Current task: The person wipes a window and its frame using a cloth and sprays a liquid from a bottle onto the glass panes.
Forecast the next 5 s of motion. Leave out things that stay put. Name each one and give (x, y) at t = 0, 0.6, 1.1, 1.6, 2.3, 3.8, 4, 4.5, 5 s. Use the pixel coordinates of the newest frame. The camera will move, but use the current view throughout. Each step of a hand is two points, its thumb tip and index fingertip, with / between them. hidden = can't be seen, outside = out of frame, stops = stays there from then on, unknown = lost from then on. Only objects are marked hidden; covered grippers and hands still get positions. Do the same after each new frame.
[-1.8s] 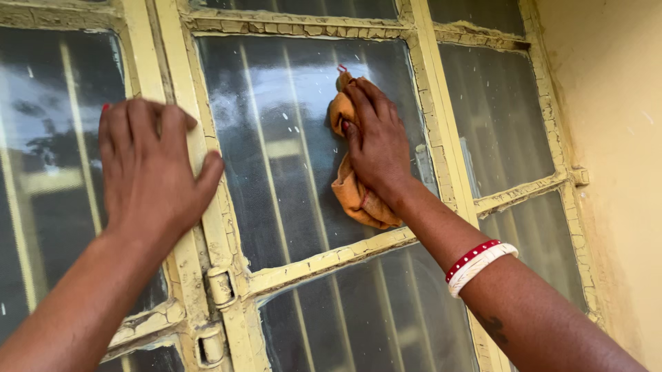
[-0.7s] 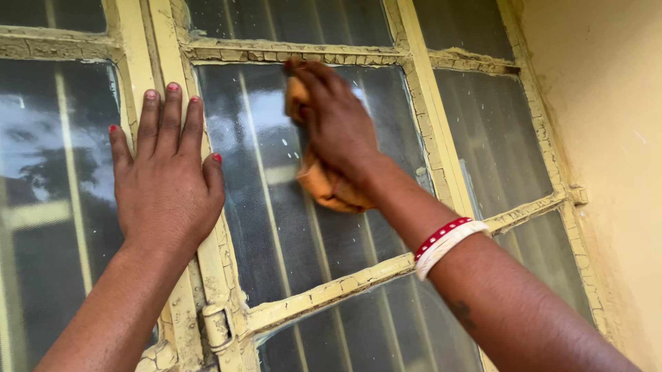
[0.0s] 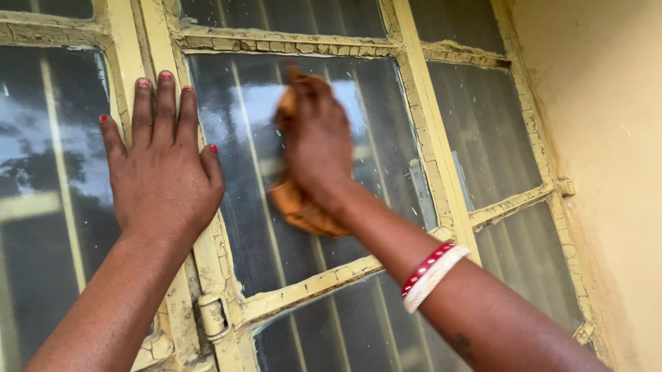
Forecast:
orange cloth: (304, 157) (357, 129) (392, 126) (383, 168) (237, 171) (337, 190) (267, 197) (285, 188) (411, 184)
left hand: (207, 149)/(184, 90) (212, 161)/(189, 102) (213, 167)/(188, 108) (216, 167)/(190, 108) (211, 165)/(191, 109) (220, 187)/(197, 130) (216, 181)/(197, 131) (211, 189)/(194, 138) (218, 213)/(200, 161)
right hand: (286, 118)/(301, 79) (339, 102)/(350, 64) (386, 96)/(396, 62) (380, 133)/(392, 101) (222, 143)/(219, 95) (328, 165)/(329, 128) (253, 167)/(257, 126) (271, 164)/(267, 128) (405, 163)/(405, 129)

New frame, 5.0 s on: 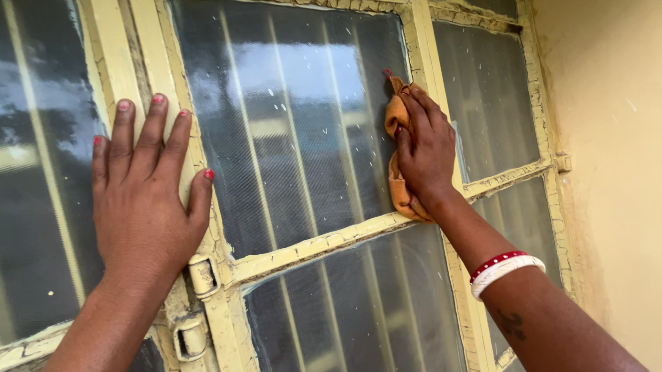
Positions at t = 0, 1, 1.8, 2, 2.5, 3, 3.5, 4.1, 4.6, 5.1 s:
orange cloth: (407, 151) (304, 178) (282, 194) (341, 179) (408, 169) (323, 197) (235, 228) (354, 217) (419, 221) (251, 291)
left hand: (205, 173)/(184, 116) (202, 172)/(182, 113) (205, 175)/(189, 123) (207, 193)/(200, 146) (216, 205)/(220, 184) (203, 207)/(217, 177) (194, 210)/(205, 161) (204, 213)/(211, 183) (223, 248)/(227, 221) (218, 245)/(225, 218)
right hand: (401, 129)/(403, 92) (295, 158)/(296, 117) (263, 181)/(253, 140) (329, 164)/(324, 129) (405, 151)/(406, 116) (317, 170)/(320, 135) (221, 211)/(214, 159) (353, 213)/(344, 174) (416, 210)/(417, 177) (247, 289)/(232, 243)

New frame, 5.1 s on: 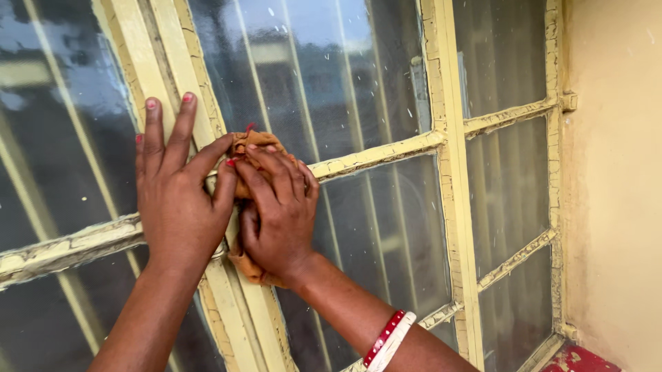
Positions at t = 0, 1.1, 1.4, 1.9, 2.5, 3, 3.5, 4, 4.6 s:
orange cloth: (259, 205) (429, 177) (417, 184) (308, 215) (281, 230) (407, 191) (396, 210) (265, 250) (390, 212)
left hand: (227, 164)/(232, 140) (245, 199)/(220, 152) (244, 200)/(223, 156) (236, 200)/(221, 159) (224, 201)/(222, 163) (247, 220)/(217, 177) (241, 226)/(214, 180) (232, 224)/(209, 178) (238, 247)/(229, 209)
right hand: (255, 204)/(240, 161) (429, 170)/(428, 138) (415, 175)/(418, 142) (307, 216)/(295, 180) (284, 232)/(256, 208) (407, 189)/(404, 155) (402, 203)/(407, 167) (264, 252)/(251, 215) (390, 204)/(395, 167)

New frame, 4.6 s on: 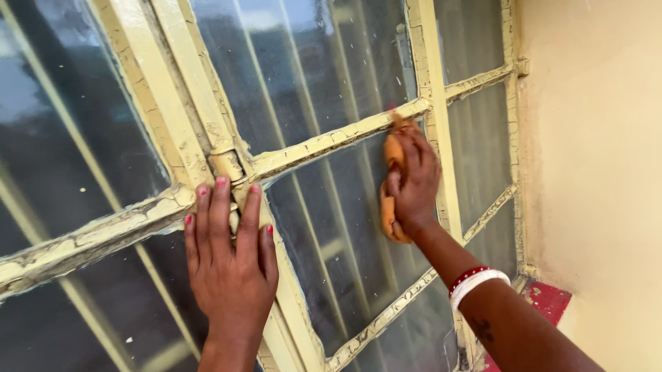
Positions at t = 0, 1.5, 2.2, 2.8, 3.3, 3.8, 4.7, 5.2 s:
orange cloth: (397, 178) (410, 173) (418, 192) (324, 250) (433, 184) (413, 211) (345, 252) (434, 212)
left hand: (266, 225)/(255, 187) (282, 234)/(260, 204) (287, 240)/(262, 209) (289, 239)/(264, 214) (296, 253)/(262, 218) (295, 255)/(265, 220) (282, 259)/(267, 222) (300, 284)/(283, 250)
right hand: (396, 170)/(399, 133) (409, 172)/(405, 135) (417, 193)/(417, 155) (322, 256)/(307, 223) (434, 188)/(427, 152) (416, 212)/(413, 176) (343, 251)/(332, 229) (436, 210)/(429, 187)

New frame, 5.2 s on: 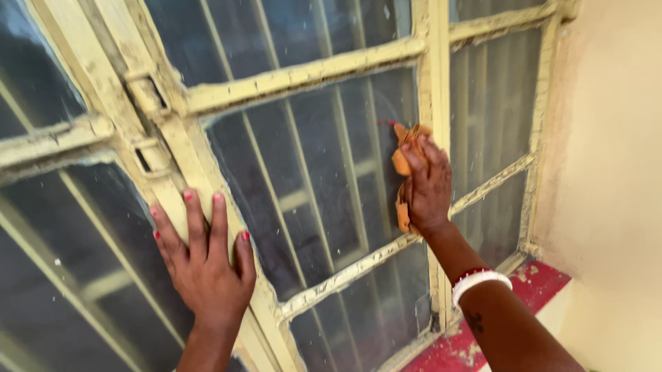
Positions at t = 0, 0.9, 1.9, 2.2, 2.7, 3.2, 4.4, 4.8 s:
orange cloth: (410, 174) (274, 248) (413, 197) (406, 209) (290, 258) (284, 281) (377, 240) (284, 277)
left hand: (240, 233)/(221, 197) (242, 232)/(224, 196) (259, 273)/(242, 242) (258, 274)/(241, 242) (255, 276)/(242, 244) (259, 274)/(245, 244) (262, 282)/(250, 253) (262, 284)/(252, 256)
right hand: (414, 172)/(407, 146) (269, 262)/(264, 225) (416, 212)/(412, 170) (404, 222)/(410, 181) (285, 290)/(291, 243) (290, 303)/(277, 263) (369, 250)/(382, 214) (277, 307)/(275, 269)

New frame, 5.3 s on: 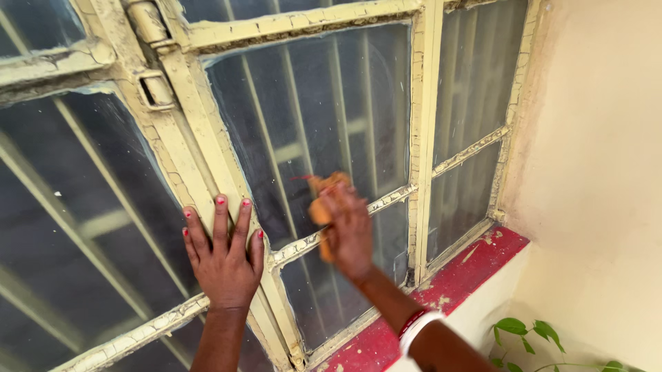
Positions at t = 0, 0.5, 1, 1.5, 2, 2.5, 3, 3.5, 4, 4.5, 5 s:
orange cloth: (328, 211) (393, 187) (356, 210) (283, 239) (389, 201) (395, 203) (306, 238) (311, 251) (397, 201) (385, 207) (283, 252)
right hand: (324, 217)/(325, 190) (389, 197)/(402, 156) (341, 219)/(369, 182) (278, 276)/(272, 233) (386, 219)/(392, 178) (389, 227)/(400, 179) (297, 275)/(303, 219) (323, 268)/(286, 236) (401, 225)/(402, 177) (376, 228)/(389, 183) (292, 283)/(268, 244)

